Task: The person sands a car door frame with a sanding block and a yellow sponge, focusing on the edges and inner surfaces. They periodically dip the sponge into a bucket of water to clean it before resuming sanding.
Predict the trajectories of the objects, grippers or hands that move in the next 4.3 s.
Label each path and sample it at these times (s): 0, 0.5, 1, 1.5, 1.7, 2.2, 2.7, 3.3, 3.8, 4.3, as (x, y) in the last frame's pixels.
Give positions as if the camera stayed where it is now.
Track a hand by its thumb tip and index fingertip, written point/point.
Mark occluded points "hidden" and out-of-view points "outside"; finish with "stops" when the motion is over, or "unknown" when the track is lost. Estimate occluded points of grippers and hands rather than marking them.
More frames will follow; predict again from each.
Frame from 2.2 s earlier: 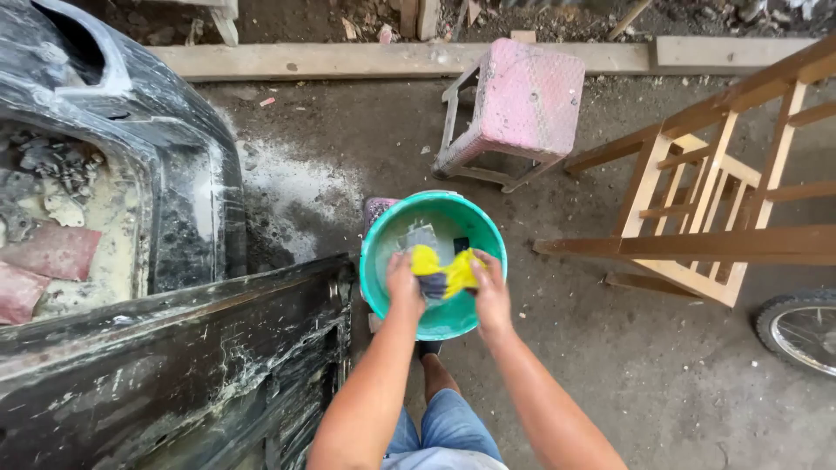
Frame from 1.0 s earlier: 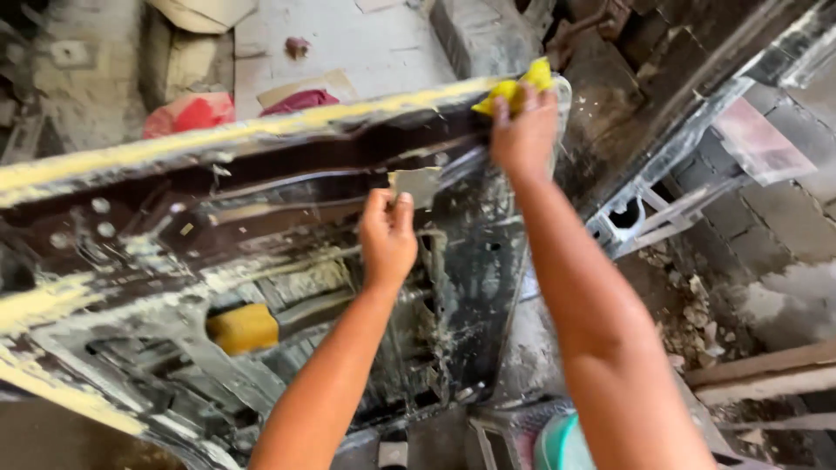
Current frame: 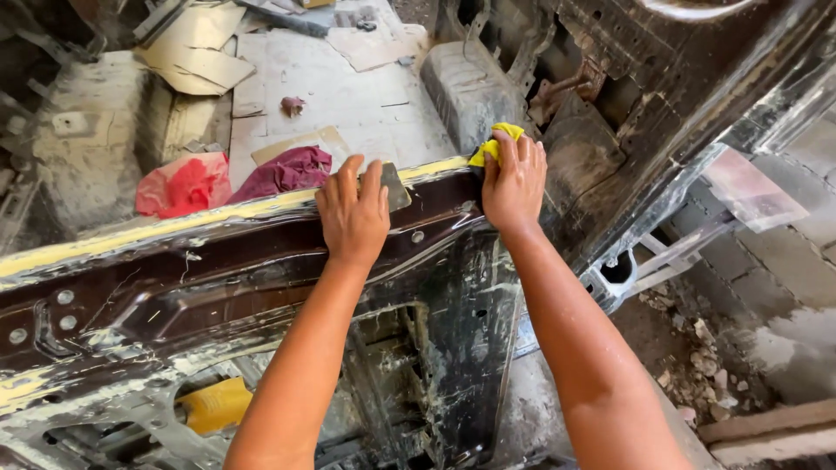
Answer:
yellow and dark grey sponge cloth: (496, 144) (497, 144) (523, 143) (545, 146) (540, 146) (527, 149) (527, 150) (519, 154) (528, 152) (536, 150)
grey sandpaper block: (389, 188) (451, 159) (425, 162) (457, 156) (493, 155) (474, 160) (476, 162) (405, 177) (406, 171) (425, 169)
brown car door with yellow filler: (268, 333) (250, 336) (250, 340) (264, 328) (263, 332) (264, 340) (260, 335) (267, 344) (266, 345) (263, 338)
left hand: (386, 189)/(375, 167) (471, 210)/(443, 167) (460, 210)/(441, 172) (488, 201)/(472, 165) (492, 212)/(488, 170) (488, 210)/(475, 172) (487, 213)/(478, 178) (452, 214)/(421, 181) (459, 210)/(430, 181) (460, 216)/(431, 176)
right hand: (488, 152)/(495, 131) (488, 153)/(498, 130) (498, 152)/(511, 132) (558, 147)/(560, 135) (547, 148)/(548, 136) (527, 151)/(530, 137) (529, 153)/(532, 139) (519, 155)/(525, 138) (520, 154)/(524, 140) (543, 150)/(550, 137)

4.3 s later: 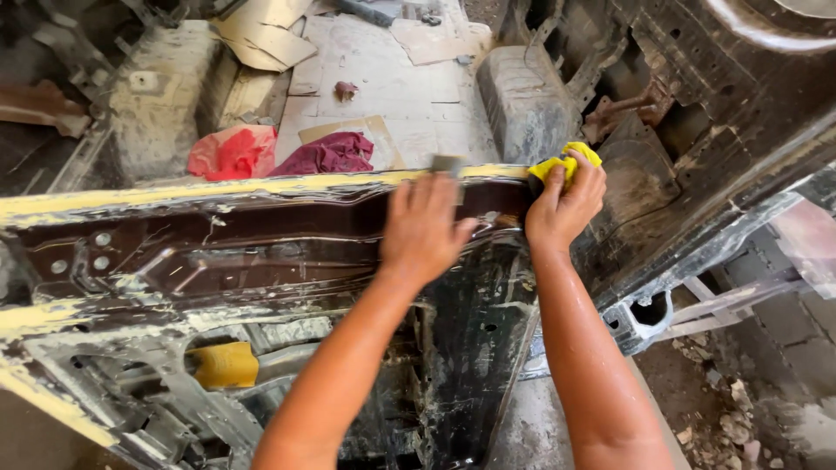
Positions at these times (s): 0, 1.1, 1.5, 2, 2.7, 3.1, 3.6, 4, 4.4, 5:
yellow and dark grey sponge cloth: (562, 163) (393, 160) (395, 163) (397, 161) (399, 163) (399, 164) (368, 163) (130, 193) (285, 162) (285, 166)
grey sandpaper block: (445, 168) (320, 178) (332, 189) (243, 172) (286, 185) (173, 183) (129, 193) (82, 205) (167, 179) (250, 187)
brown car door with yellow filler: (274, 313) (242, 324) (240, 322) (250, 319) (254, 321) (263, 329) (242, 332) (217, 335) (218, 327) (217, 327)
left hand: (474, 221)/(452, 176) (347, 220)/(306, 185) (374, 258)/(345, 201) (291, 215)/(250, 188) (319, 254)/(283, 192) (256, 215)/(209, 189) (214, 235)/(167, 200) (143, 242)/(98, 216) (231, 244)/(204, 192) (275, 248)/(247, 193)
right hand: (570, 164)/(579, 152) (384, 170)/(389, 149) (388, 168)/(392, 148) (390, 170)/(393, 150) (390, 170)/(395, 152) (395, 170)/(398, 152) (361, 171)/(365, 152) (149, 223)/(122, 182) (280, 176)/(280, 150) (283, 177)/(284, 152)

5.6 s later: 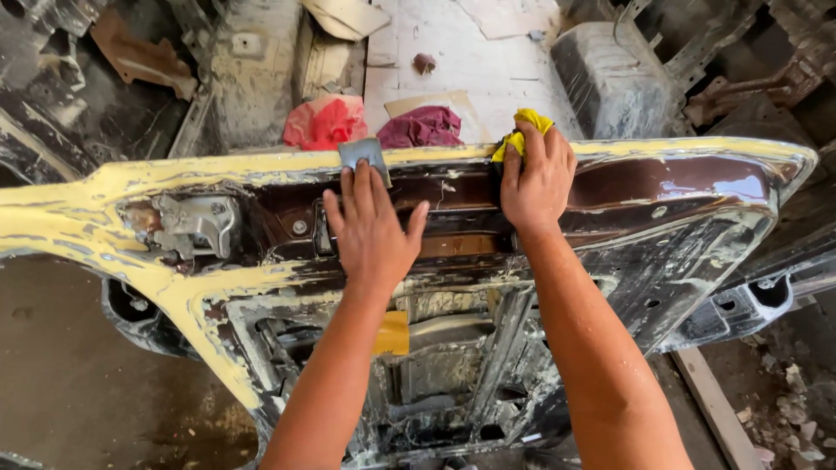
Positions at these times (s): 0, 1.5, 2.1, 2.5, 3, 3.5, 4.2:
yellow and dark grey sponge cloth: (520, 134) (512, 143) (323, 159) (442, 142) (441, 147) (442, 148) (310, 200)
grey sandpaper block: (362, 157) (266, 173) (245, 175) (264, 156) (339, 156) (255, 164) hidden
brown car door with yellow filler: (425, 294) (414, 307) (374, 305) (380, 302) (382, 302) (385, 299) (383, 307)
left hand: (435, 205)/(380, 168) (327, 203)/(282, 180) (310, 213)/(261, 181) (346, 214)/(301, 170) (375, 218)/(336, 173) (328, 213)/(279, 178) (347, 247)/(282, 170)
right hand: (508, 151)/(520, 125) (497, 151)/(502, 128) (327, 189)/(308, 157) (433, 152)/(439, 130) (432, 155)/(438, 131) (434, 153)/(440, 127) (313, 193)/(329, 164)

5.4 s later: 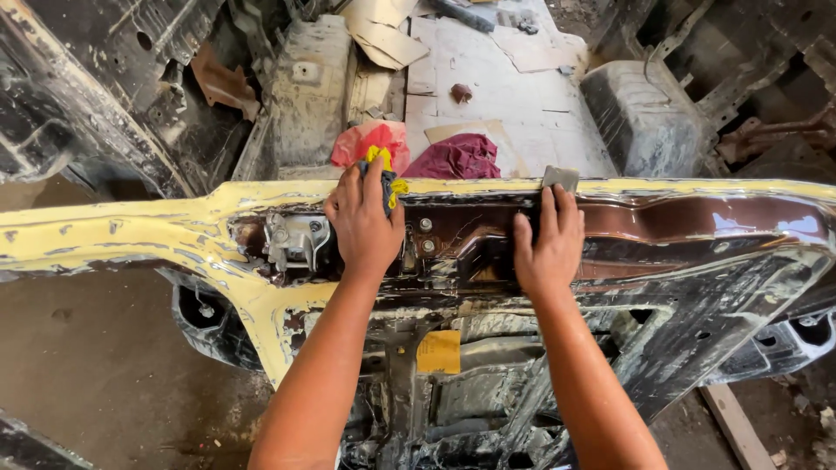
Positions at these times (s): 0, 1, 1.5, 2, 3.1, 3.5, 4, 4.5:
yellow and dark grey sponge cloth: (383, 175) (397, 192) stops
grey sandpaper block: (560, 180) (518, 176) (458, 176) (440, 186) (562, 181) (549, 187) (542, 192) (525, 189)
left hand: (398, 207)/(376, 160) (410, 214)/(390, 186) (415, 217)/(398, 183) (414, 217)/(397, 180) stops
right hand: (497, 222)/(522, 188) (483, 213)/(515, 185) (451, 216)/(472, 182) (439, 231)/(449, 197) (555, 201)/(552, 179) (537, 207)/(544, 179) (538, 207)/(544, 183) (513, 203)/(507, 188)

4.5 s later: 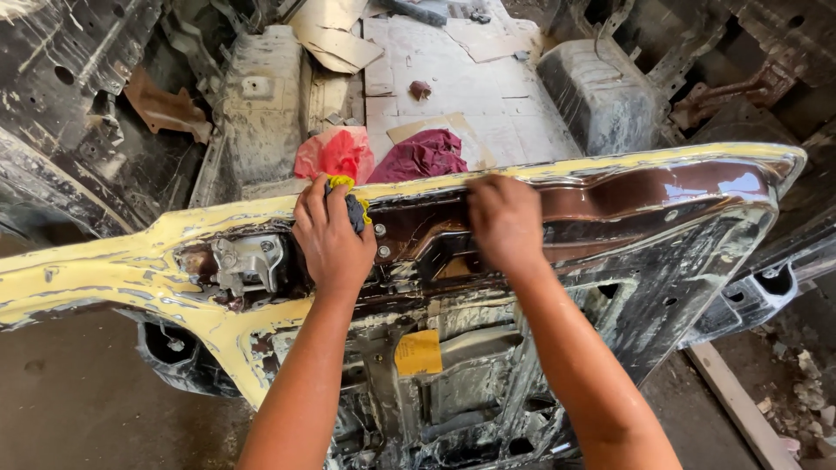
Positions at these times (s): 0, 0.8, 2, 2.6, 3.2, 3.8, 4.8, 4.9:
yellow and dark grey sponge cloth: (350, 201) (349, 200) (434, 189) (385, 186) (386, 190) (387, 192) (523, 176) (519, 172)
grey sandpaper block: (475, 187) (436, 193) (536, 194) (491, 194) (435, 204) (416, 213) (576, 188) (562, 186)
left hand: (368, 225)/(343, 185) (369, 228)/(345, 187) (437, 220)/(427, 173) (394, 218)/(376, 167) (400, 215)/(376, 170) (398, 220)/(378, 169) (527, 218)/(533, 174) (507, 228)/(510, 195)
right hand: (465, 201)/(457, 187) (454, 212)/(436, 190) (526, 198)/(524, 179) (500, 200)/(493, 177) (455, 199)/(446, 185) (436, 215)/(426, 193) (567, 177)/(574, 168) (558, 176)/(565, 167)

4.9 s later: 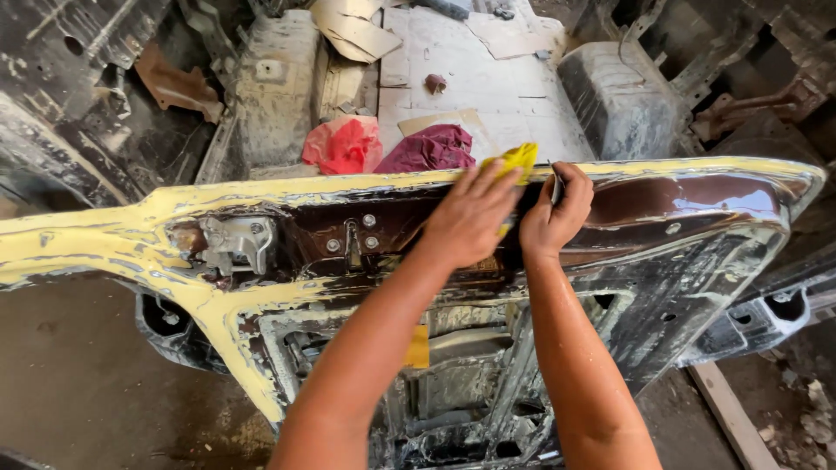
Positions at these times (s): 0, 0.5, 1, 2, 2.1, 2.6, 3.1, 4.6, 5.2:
yellow and dark grey sponge cloth: (515, 170) (261, 191) (191, 195) (200, 198) (201, 195) (196, 194) stops
grey sandpaper block: (556, 187) (405, 199) (274, 207) (279, 212) (330, 202) (315, 209) (276, 214) (280, 215) (326, 199)
brown car door with yellow filler: (438, 307) (404, 314) (353, 321) (363, 324) (362, 321) (349, 320) (340, 321) (345, 323) (339, 320)
left hand: (498, 226)/(505, 193) (255, 203)/(240, 166) (194, 199)/(180, 174) (201, 199)/(186, 176) (201, 197)/(185, 174) (197, 196)/(178, 172) stops
right hand: (554, 177)/(560, 167) (412, 206)/(405, 181) (290, 227)/(269, 201) (291, 221)/(282, 200) (330, 221)/(315, 197) (312, 223)/(297, 201) (285, 227)/(268, 207) (287, 221)/(266, 205) (327, 211)/(317, 188)

